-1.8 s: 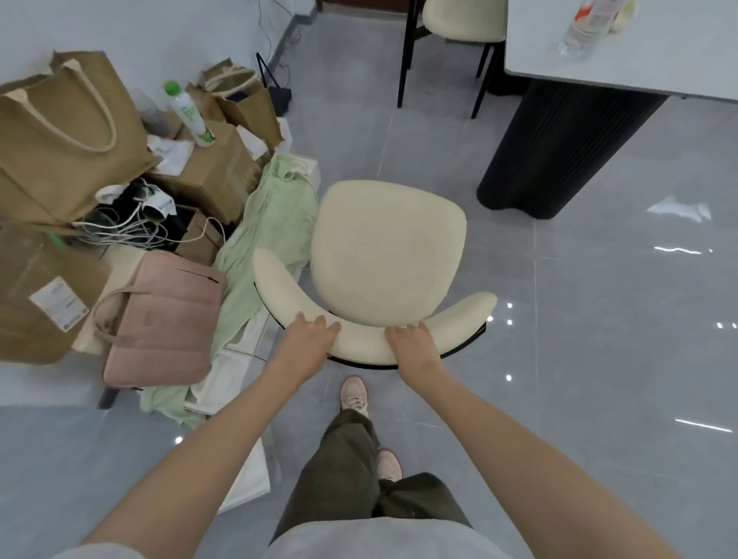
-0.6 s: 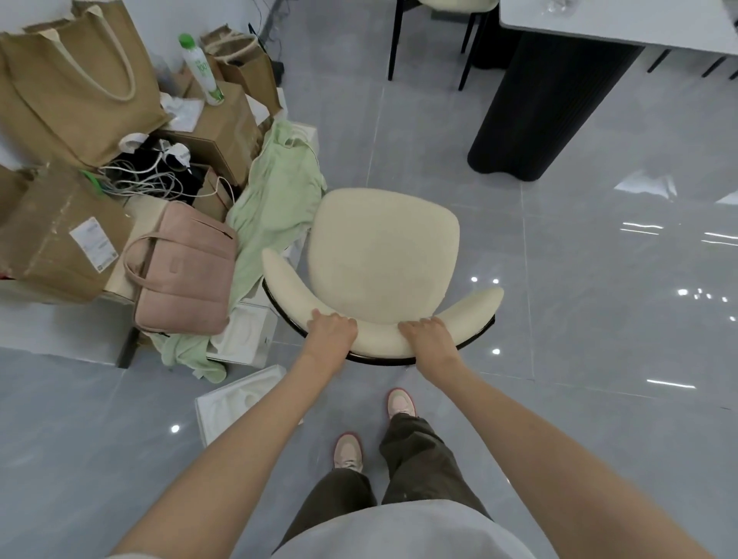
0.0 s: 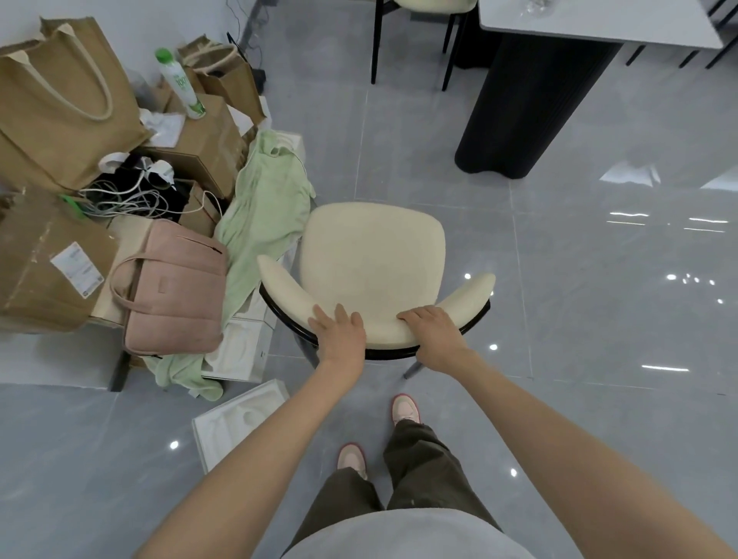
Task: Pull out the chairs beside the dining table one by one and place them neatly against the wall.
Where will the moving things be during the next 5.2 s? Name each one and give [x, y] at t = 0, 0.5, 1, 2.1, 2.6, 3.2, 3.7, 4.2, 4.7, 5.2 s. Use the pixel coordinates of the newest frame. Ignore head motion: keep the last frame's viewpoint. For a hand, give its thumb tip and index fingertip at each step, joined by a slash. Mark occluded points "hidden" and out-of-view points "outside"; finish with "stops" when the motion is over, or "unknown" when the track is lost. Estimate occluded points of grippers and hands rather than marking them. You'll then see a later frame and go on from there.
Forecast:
cream chair with black legs: [372, 277] [359, 277] [348, 283] [348, 283] hidden hidden hidden hidden hidden hidden
cream chair with black legs: [429, 9] [429, 9] [429, 9] [429, 9] [429, 9] [429, 9] outside [433, 15] [433, 19] [423, 13]
left hand: [339, 340]/[344, 319] [427, 305]/[420, 299] [534, 235]/[514, 227] outside outside outside outside outside outside outside
right hand: [423, 344]/[400, 312] [526, 313]/[503, 281] [630, 257]/[604, 234] outside outside outside outside outside outside outside

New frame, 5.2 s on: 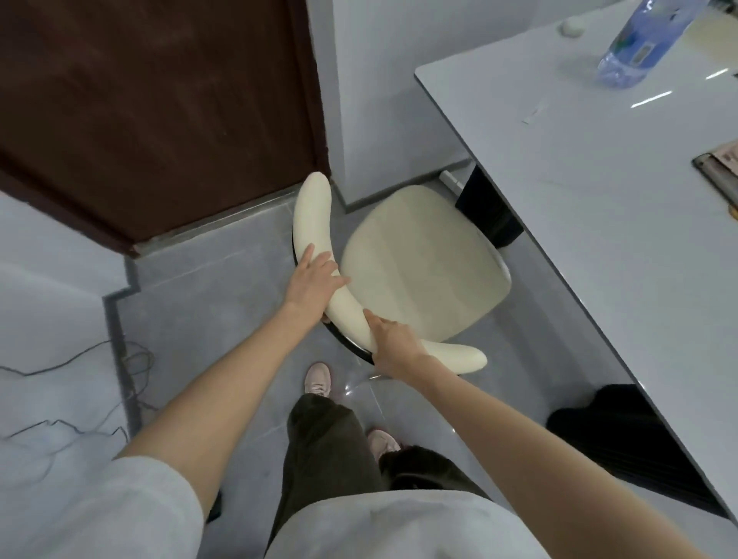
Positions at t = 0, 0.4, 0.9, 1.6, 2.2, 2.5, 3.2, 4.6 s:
cream chair with black legs: [409, 271] [375, 275] [308, 338] [335, 399] [379, 449] [412, 487] outside outside
left hand: [331, 307]/[350, 271] [355, 371]/[353, 332] [312, 489]/[304, 449] outside outside outside outside outside
right hand: [378, 351]/[367, 306] [419, 388]/[387, 347] [382, 453]/[339, 432] outside/[368, 551] outside outside outside outside

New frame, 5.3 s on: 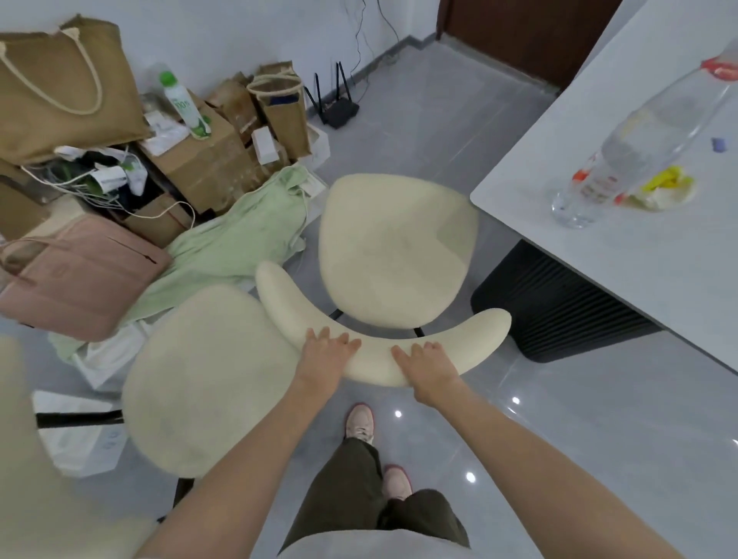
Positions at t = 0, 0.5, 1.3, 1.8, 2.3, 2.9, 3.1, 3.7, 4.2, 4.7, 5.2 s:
cream chair with black legs: [190, 390] [190, 390] [190, 390] [190, 390] [190, 390] [190, 390] [190, 390] [185, 374] [174, 354] [160, 358] [165, 360]
cream chair with black legs: [394, 265] [415, 336] [390, 503] outside outside outside outside outside [268, 547] [247, 547] outside
left hand: [340, 368]/[354, 338] [344, 447]/[369, 420] outside outside outside outside outside outside/[59, 514] [32, 514]/[49, 473] outside/[2, 479] outside
right hand: [418, 381]/[396, 341] [442, 481]/[420, 434] outside outside outside outside outside outside outside outside outside

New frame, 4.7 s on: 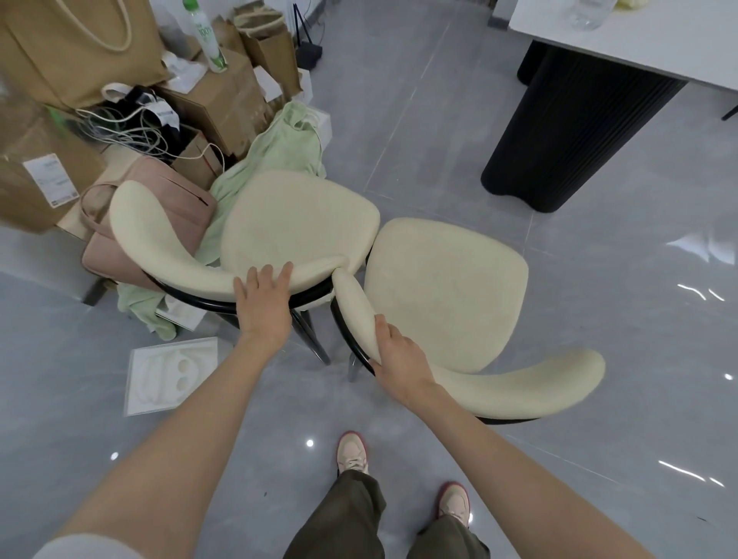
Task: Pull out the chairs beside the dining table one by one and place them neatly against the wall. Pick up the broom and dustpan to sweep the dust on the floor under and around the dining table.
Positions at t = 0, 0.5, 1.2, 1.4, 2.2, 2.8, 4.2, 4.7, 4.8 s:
cream chair with black legs: [443, 309] [469, 275] stops
left hand: [281, 298]/[283, 259] [352, 306]/[351, 274] [714, 343]/[712, 305] outside outside outside outside outside outside
right hand: [373, 357]/[380, 312] [452, 368]/[446, 342] outside outside outside outside outside outside outside

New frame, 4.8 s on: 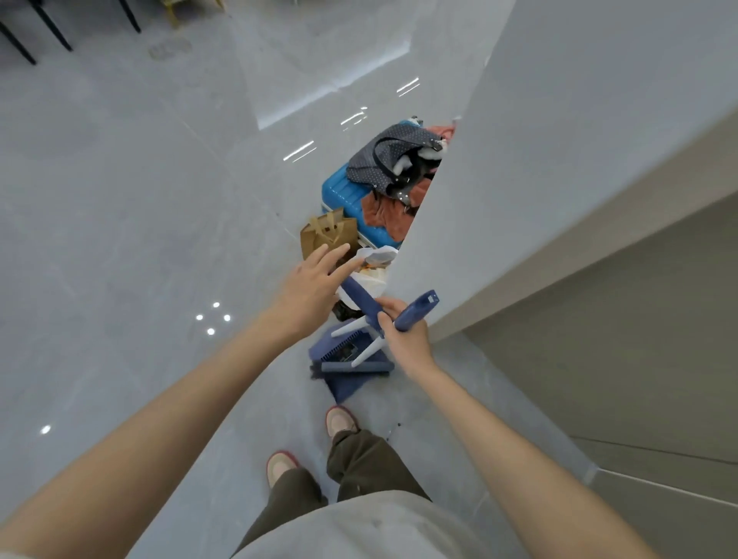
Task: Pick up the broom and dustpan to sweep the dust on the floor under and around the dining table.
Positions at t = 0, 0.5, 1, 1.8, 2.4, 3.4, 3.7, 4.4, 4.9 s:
blue and white broom: [378, 343] [249, 377] [237, 407] [64, 380] outside outside outside outside outside
blue long-handled dustpan: [348, 358] [260, 401] [255, 409] [57, 389] outside outside outside outside outside
left hand: [335, 293]/[359, 251] [231, 376]/[219, 378] [234, 390]/[223, 401] [19, 401]/[21, 422] outside outside outside outside outside
right hand: [379, 313]/[376, 302] [276, 322]/[260, 326] [256, 369]/[263, 381] [75, 368]/[80, 367] outside outside outside outside outside

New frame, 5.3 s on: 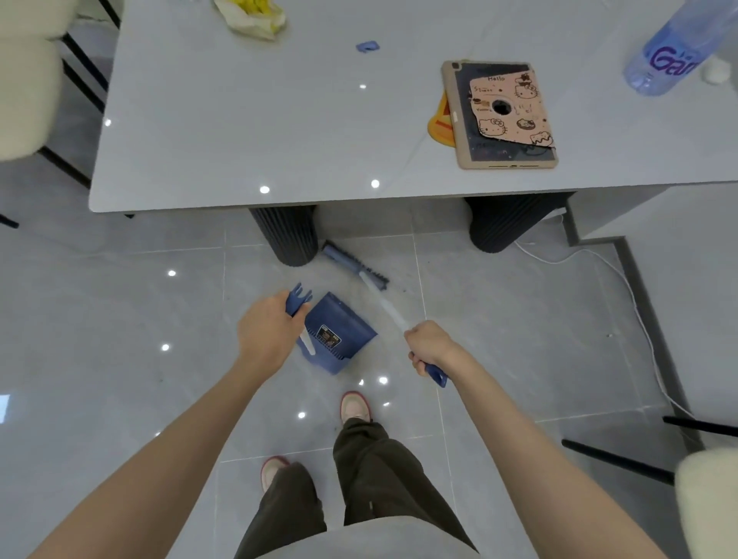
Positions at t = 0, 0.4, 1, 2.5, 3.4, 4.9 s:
blue and white broom: [394, 315] [380, 319] [285, 443] [243, 374] [199, 453] [438, 353]
blue long-handled dustpan: [334, 333] [287, 359] [217, 449] [152, 495] [125, 507] [310, 375]
left hand: [303, 300]/[291, 315] [235, 341]/[223, 365] [162, 403]/[156, 419] [80, 482]/[77, 502] [75, 468]/[72, 488] [291, 340]/[282, 347]
right hand: [409, 339]/[410, 347] [395, 361]/[390, 373] [335, 476]/[333, 481] [273, 391]/[269, 399] [272, 446]/[261, 459] [463, 390]/[457, 404]

